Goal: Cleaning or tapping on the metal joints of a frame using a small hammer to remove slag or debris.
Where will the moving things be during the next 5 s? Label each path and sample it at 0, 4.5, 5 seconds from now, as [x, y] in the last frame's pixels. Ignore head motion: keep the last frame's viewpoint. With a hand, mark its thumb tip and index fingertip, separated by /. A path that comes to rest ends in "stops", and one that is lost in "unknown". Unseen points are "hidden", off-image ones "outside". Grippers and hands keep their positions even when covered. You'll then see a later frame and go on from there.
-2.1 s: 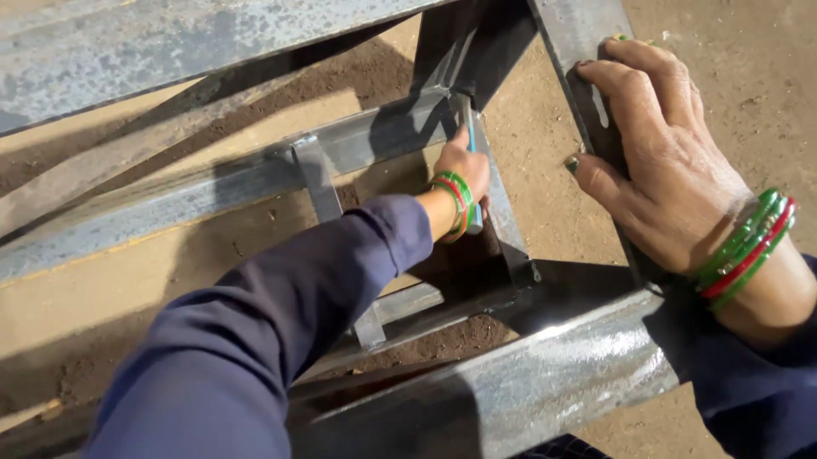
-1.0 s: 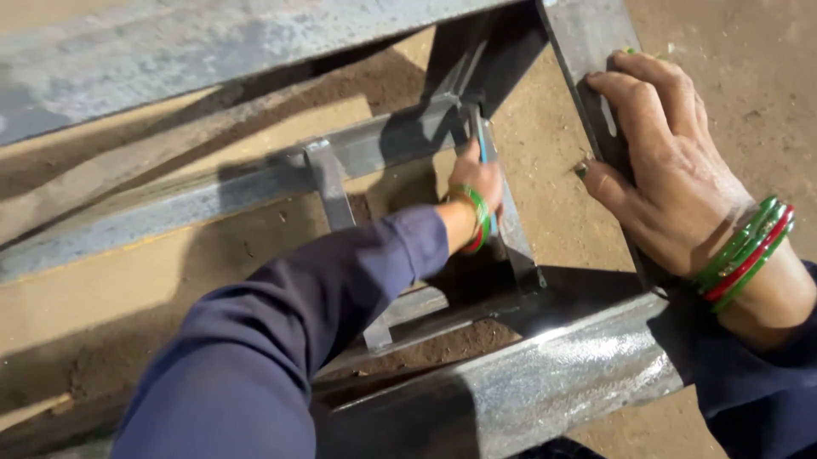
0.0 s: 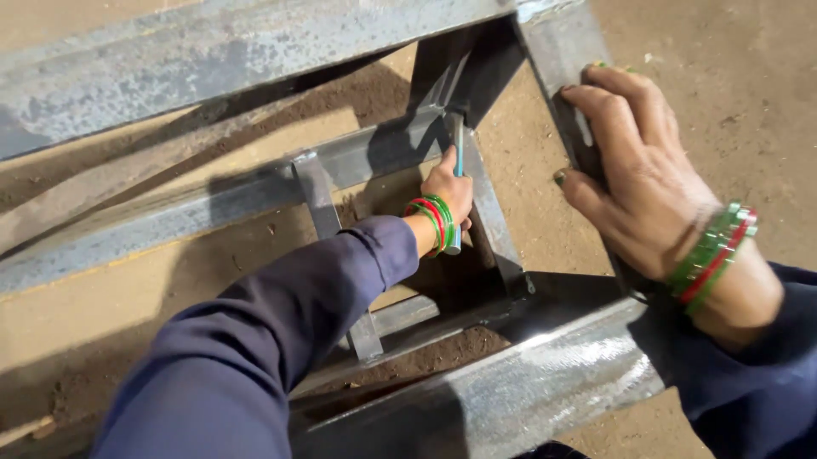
blue-handled metal chisel: [457, 181] hidden [322, 288]
right hand: [570, 179]/[575, 89] [407, 246]/[390, 209] [379, 258]/[375, 232]

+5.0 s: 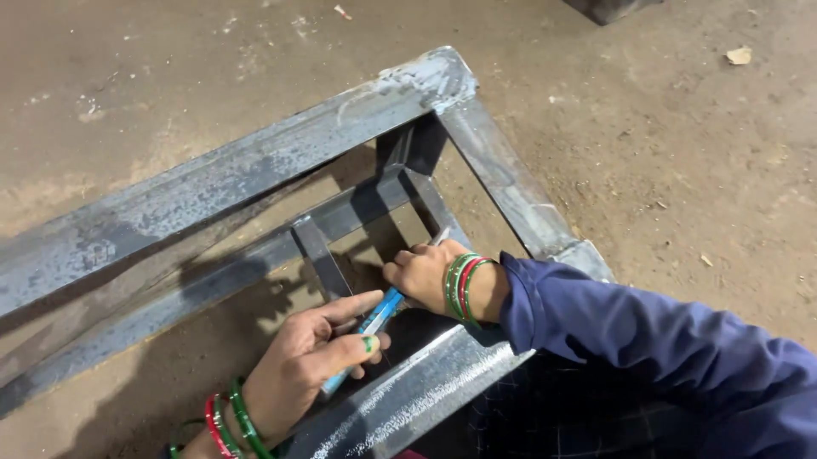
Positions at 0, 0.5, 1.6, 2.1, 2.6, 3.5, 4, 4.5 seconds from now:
blue-handled metal chisel: [380, 314] [391, 249] [425, 221] [421, 214] [434, 267] [426, 240] [427, 228] [428, 252]
left hand: [365, 342]/[382, 298] [405, 263]/[403, 261] [427, 219]/[423, 214] [427, 218]/[420, 201] [438, 275]/[421, 245] [435, 243]/[415, 208] [436, 233]/[414, 202] [435, 246]/[413, 209]
right hand: [405, 292]/[398, 273] [425, 162]/[415, 109] [427, 120]/[416, 76] stops

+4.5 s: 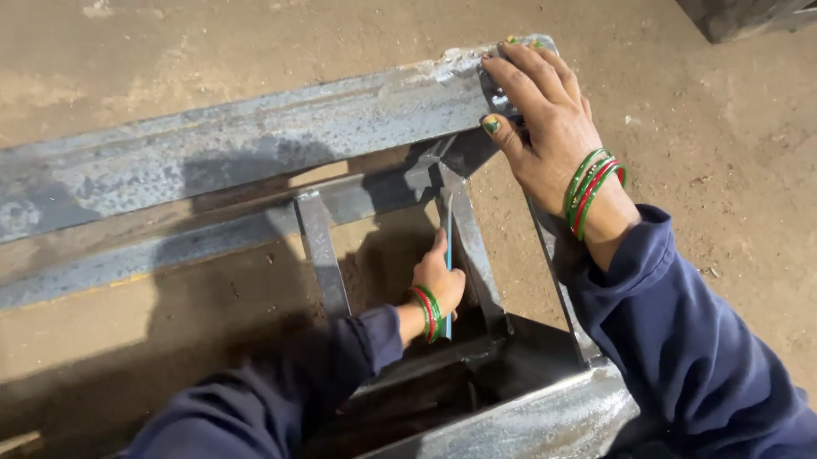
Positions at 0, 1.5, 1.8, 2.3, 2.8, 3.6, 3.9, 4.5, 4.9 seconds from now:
blue-handled metal chisel: [448, 263] [451, 257] [443, 237] [451, 237] [451, 226] [451, 230] [455, 219] [363, 251] [398, 241]
left hand: [458, 258]/[444, 208] [454, 249]/[442, 201] [455, 237]/[434, 197] [461, 225]/[440, 189] [460, 217]/[443, 187] [461, 214]/[443, 189] [466, 210]/[460, 196] [378, 251]/[372, 218] [408, 237]/[400, 216]
right hand: [491, 122]/[491, 58] [487, 124]/[489, 59] [479, 149]/[489, 58] [482, 149]/[485, 58] stops

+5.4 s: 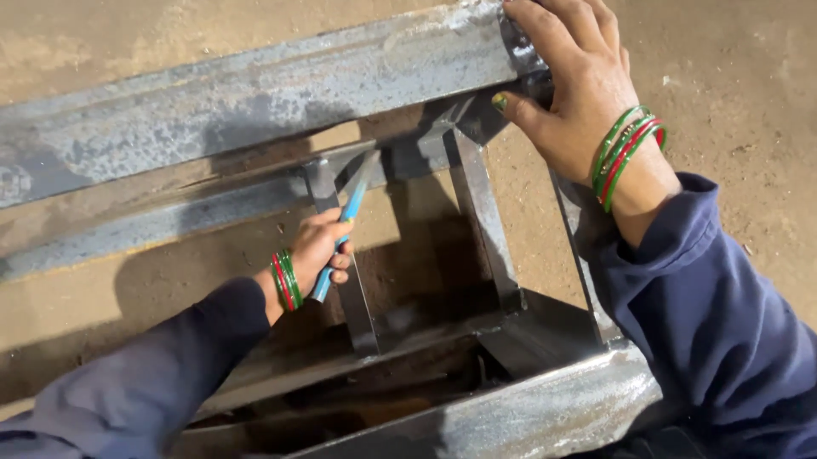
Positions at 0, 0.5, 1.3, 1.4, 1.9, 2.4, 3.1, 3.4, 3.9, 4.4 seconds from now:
blue-handled metal chisel: [346, 223] [357, 226] [314, 211] [310, 208] [305, 206] [310, 195] [341, 196] [372, 195] [389, 181] [404, 179]
left hand: [354, 226]/[353, 228] [355, 233]/[363, 208] [306, 218]/[303, 225] [303, 229]/[298, 230] [293, 212]/[303, 203] [298, 216]/[323, 184] [328, 213]/[347, 187] [363, 192]/[356, 204] [375, 196]/[384, 179] [395, 190]/[401, 172]
right hand: [505, 110]/[514, 17] [504, 113]/[511, 18] [508, 115]/[514, 24] [516, 110]/[519, 21] [523, 107]/[520, 15] [526, 108]/[524, 23] [531, 105]/[524, 18] [525, 110]/[525, 28] stops

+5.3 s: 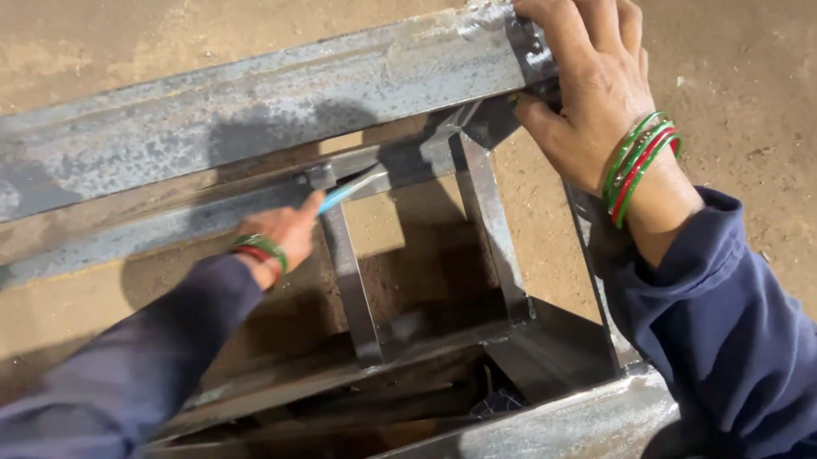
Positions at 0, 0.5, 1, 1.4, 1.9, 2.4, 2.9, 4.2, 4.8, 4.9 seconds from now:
blue-handled metal chisel: [320, 208] [392, 220] [425, 206] [431, 217] [440, 205] [449, 200] [443, 209] [417, 214] [385, 233] [392, 221]
left hand: [309, 223]/[323, 189] [395, 228]/[394, 229] [432, 217]/[426, 217] [436, 223]/[438, 210] [446, 223]/[441, 192] [453, 208]/[452, 201] [446, 215]/[444, 197] [422, 224]/[417, 203] [389, 241]/[394, 209] [401, 234]/[403, 211]
right hand: [528, 104]/[520, 10] [518, 107]/[520, 18] [514, 108]/[516, 19] [513, 109]/[514, 18] [512, 106]/[515, 18] [512, 109]/[514, 20] [515, 108]/[516, 17] [515, 112]/[515, 19] [515, 111]/[513, 20] [514, 111]/[514, 25]

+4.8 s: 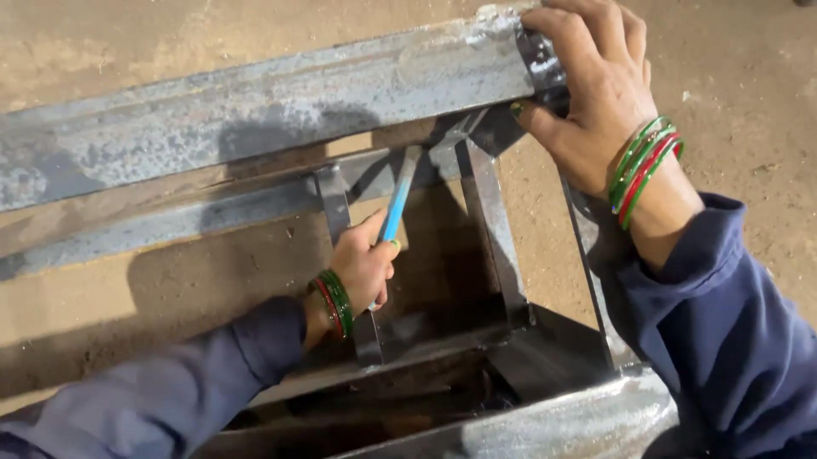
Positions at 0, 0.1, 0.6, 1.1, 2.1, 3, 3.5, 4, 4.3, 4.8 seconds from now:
blue-handled metal chisel: [391, 227] [397, 216] [415, 220] [460, 295] [466, 221] [474, 241] [473, 217] [482, 222] [480, 220] [471, 245]
left hand: [394, 235]/[400, 203] [406, 228]/[409, 206] [423, 236]/[421, 211] [458, 308]/[459, 269] [475, 244]/[463, 203] [480, 250]/[463, 203] [482, 233]/[466, 188] [485, 233]/[470, 189] [484, 231]/[468, 186] [479, 251]/[461, 203]
right hand: [525, 108]/[528, 15] [525, 108]/[528, 21] [527, 106]/[529, 14] [519, 104]/[531, 21] [521, 114]/[518, 30] [521, 116]/[521, 26] stops

